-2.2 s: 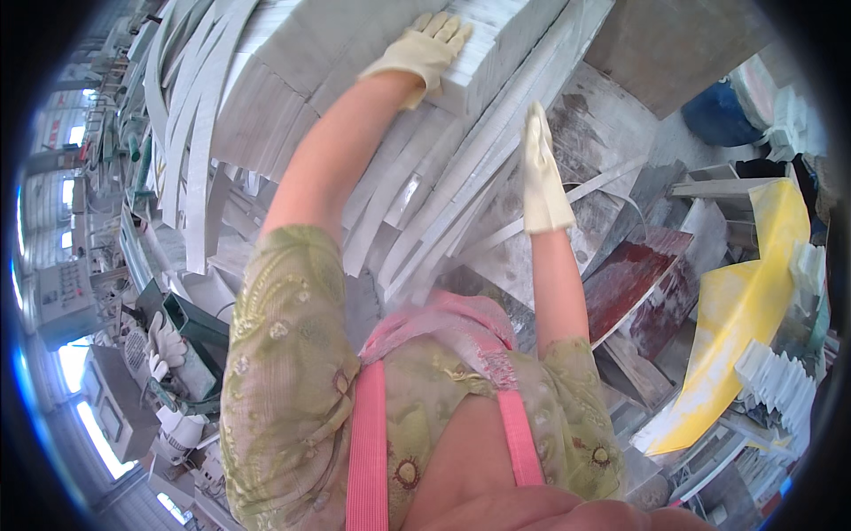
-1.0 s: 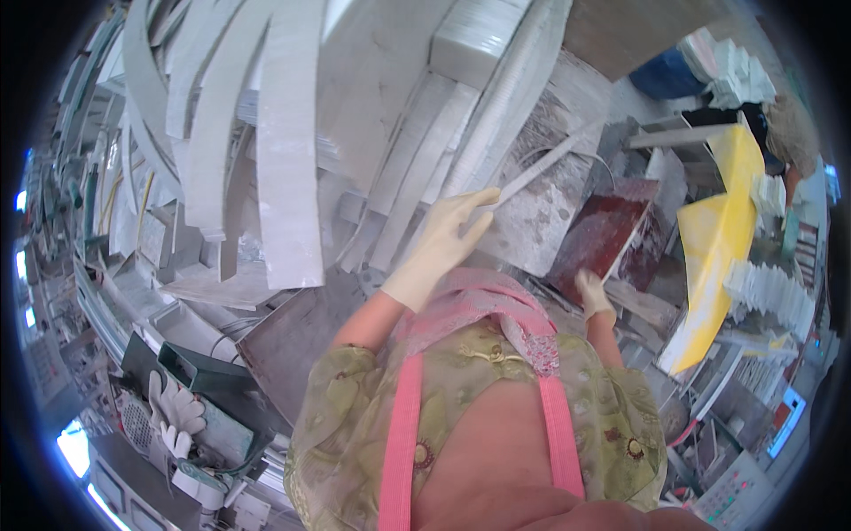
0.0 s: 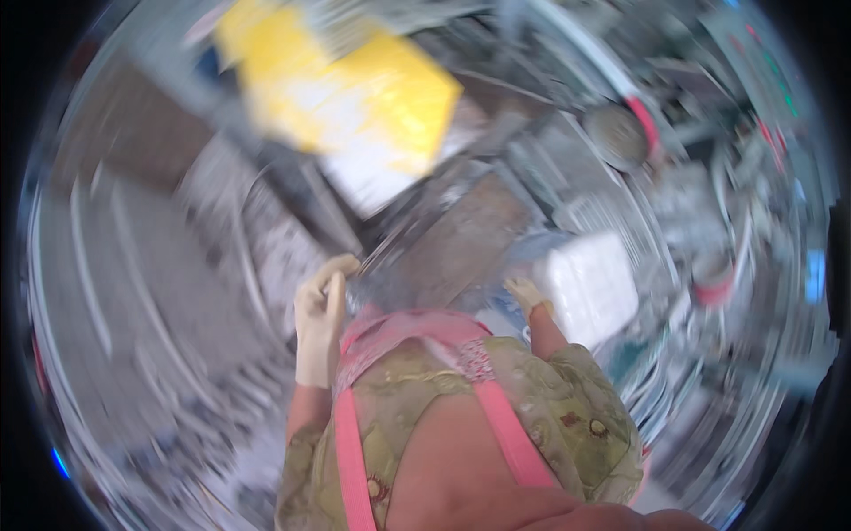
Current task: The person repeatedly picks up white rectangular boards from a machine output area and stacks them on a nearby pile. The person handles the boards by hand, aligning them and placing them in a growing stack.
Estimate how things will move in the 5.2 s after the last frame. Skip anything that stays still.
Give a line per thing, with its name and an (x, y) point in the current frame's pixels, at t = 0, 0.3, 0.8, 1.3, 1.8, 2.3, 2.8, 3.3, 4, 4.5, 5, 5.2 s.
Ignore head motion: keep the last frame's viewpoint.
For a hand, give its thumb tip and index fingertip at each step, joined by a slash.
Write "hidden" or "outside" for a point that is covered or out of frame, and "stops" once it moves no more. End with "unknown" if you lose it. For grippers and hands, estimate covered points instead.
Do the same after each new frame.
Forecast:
stack of small white tiles: hidden hidden hidden hidden hidden hidden (541, 54) (385, 139) (342, 164) (359, 148) (337, 159) (342, 157)
left hand: (337, 276)/(348, 265) (485, 203)/(491, 206) (504, 100)/(507, 97) (504, 83)/(494, 85) (571, 82)/(562, 80) (554, 97)/(542, 96) (485, 117)/(469, 117) (385, 114)/(367, 134) (343, 153)/(329, 162) (360, 138)/(338, 149) (344, 148)/(319, 161) (341, 142)/(324, 157)
right hand: (507, 283)/(510, 281) (516, 264)/(513, 260) (573, 210)/(573, 211) (620, 117)/(628, 90) (613, 97)/(612, 74) (598, 91)/(599, 62) (548, 48)/(534, 54) (413, 158)/(389, 148) (588, 67)/(595, 52) (574, 76)/(585, 56) stops

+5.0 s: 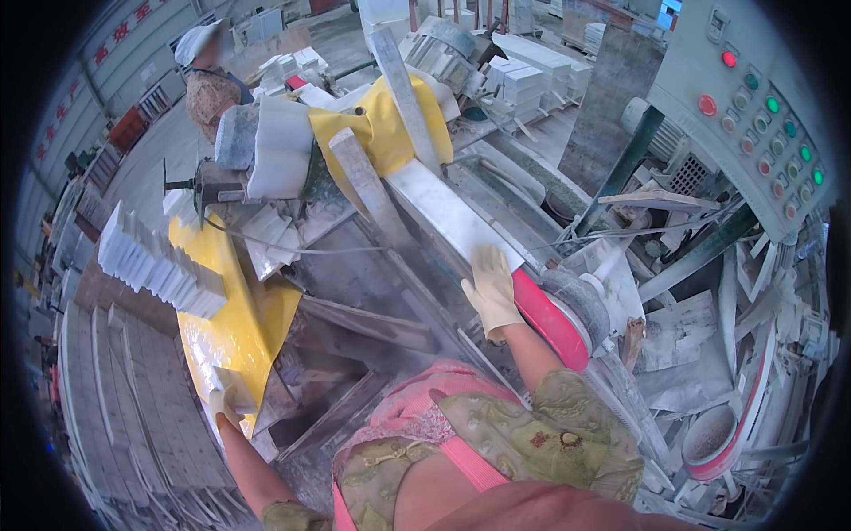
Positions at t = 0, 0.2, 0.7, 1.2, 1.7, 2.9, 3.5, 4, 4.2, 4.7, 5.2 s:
white rectangular tile: hidden hidden hidden hidden hidden (492, 252) (487, 247) (252, 343) (245, 376) hidden hidden
right hand: (465, 281)/(478, 249) (467, 282)/(479, 251) (472, 285)/(482, 255) (476, 288)/(485, 259) (480, 290)/(491, 261) (495, 275)/(483, 246) (485, 259)/(484, 236) (249, 336)/(248, 340) (236, 388)/(242, 366) (299, 339)/(292, 325) (416, 209)/(421, 185)

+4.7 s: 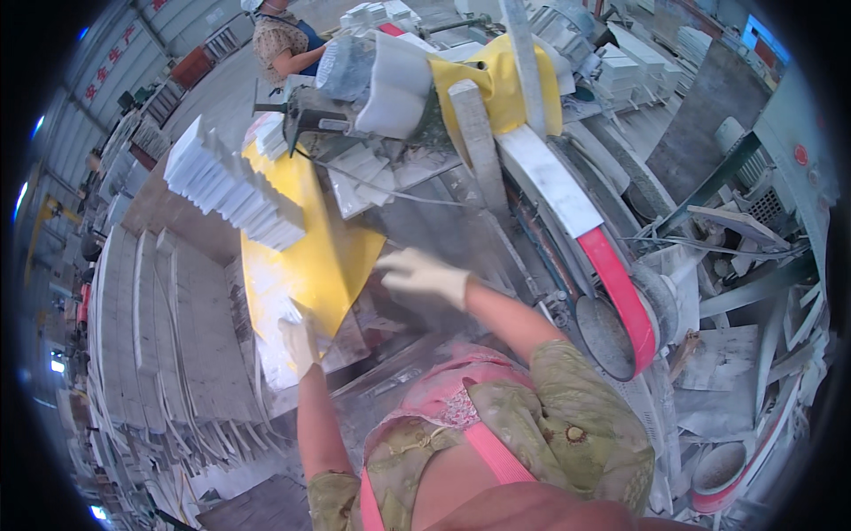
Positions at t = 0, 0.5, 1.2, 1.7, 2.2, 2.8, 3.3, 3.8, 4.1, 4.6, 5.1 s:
right hand: (386, 285)/(377, 269) (519, 174)/(527, 152) (535, 203)/(541, 175) unknown

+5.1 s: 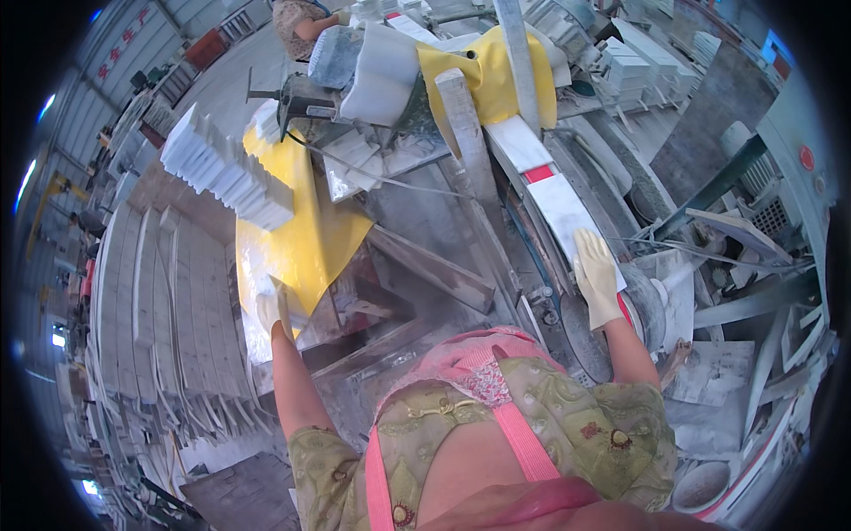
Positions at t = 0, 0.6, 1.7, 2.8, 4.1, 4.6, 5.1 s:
white rectangular tile: hidden hidden (564, 216) (572, 228) (296, 299) hidden hidden
right hand: (577, 257)/(579, 232) (581, 265)/(584, 240) (597, 300)/(596, 250) (581, 282)/(579, 243) (292, 319)/(284, 280) (466, 220)/(466, 207) (569, 238)/(582, 215)

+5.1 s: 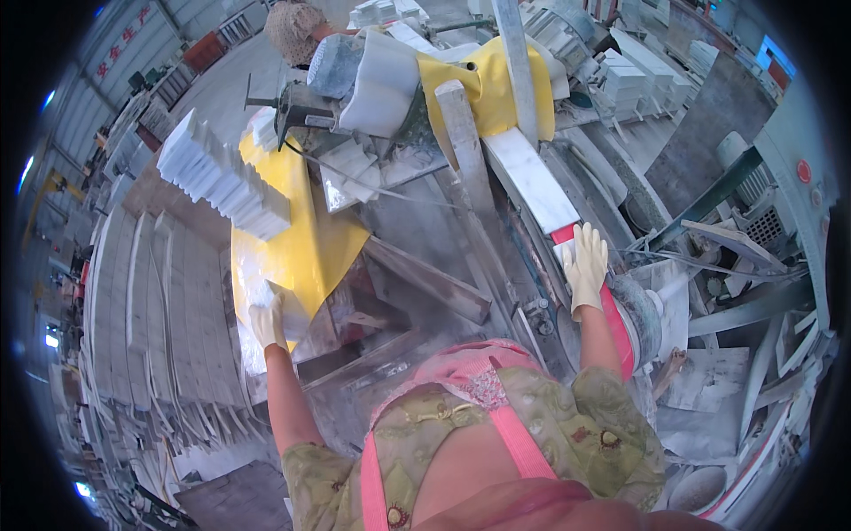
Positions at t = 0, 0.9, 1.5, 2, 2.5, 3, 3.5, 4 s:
white rectangular tile: (574, 258) (577, 262) (585, 273) (588, 276) (585, 260) (571, 248) (563, 199) (288, 284)
left hand: (281, 296)/(264, 304) (273, 291)/(263, 300) (276, 292)/(260, 299) (280, 294)/(263, 306) (274, 294)/(265, 304) (278, 301)/(266, 308) (292, 294)/(276, 301) (298, 315)/(283, 295)
right hand: (565, 250)/(579, 228) (569, 257)/(564, 242) (586, 296)/(594, 256) (595, 315)/(593, 261) (587, 277)/(589, 242) (567, 270)/(573, 223) (552, 208)/(565, 208) (284, 291)/(293, 282)

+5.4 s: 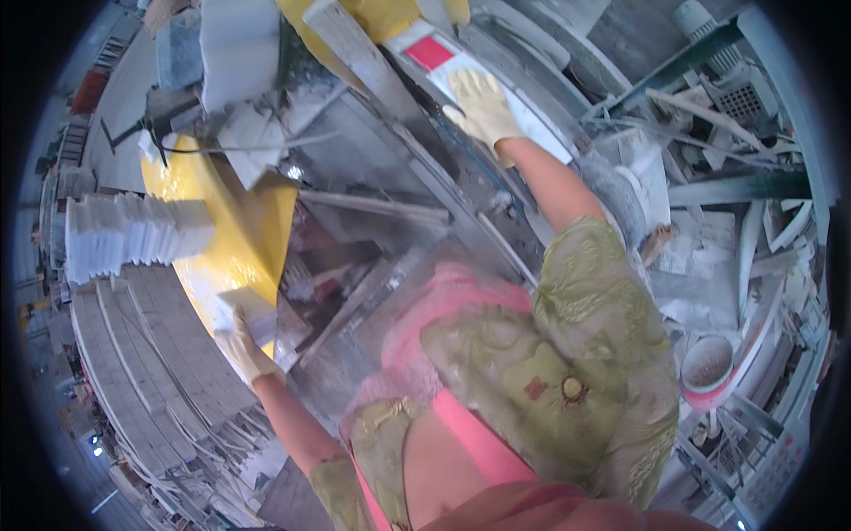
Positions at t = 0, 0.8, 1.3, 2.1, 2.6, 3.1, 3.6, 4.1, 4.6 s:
white rectangular tile: (459, 80) (476, 93) (482, 94) (254, 255) (264, 300) hidden hidden hidden hidden
left hand: (236, 306)/(229, 310) (236, 300)/(233, 315) (240, 301)/(229, 303) (245, 296)/(230, 312) (259, 293)/(229, 304) (263, 309)/(221, 307) (225, 351)/(228, 345) (234, 348)/(237, 341) (268, 318)/(214, 323)
right hand: (445, 107)/(452, 73) (536, 170)/(538, 136) (518, 149)/(505, 104) (245, 254)/(253, 240) (265, 324)/(250, 281) (266, 348)/(270, 309) (227, 257)/(233, 262) (224, 305)/(225, 306) (223, 305)/(223, 310)

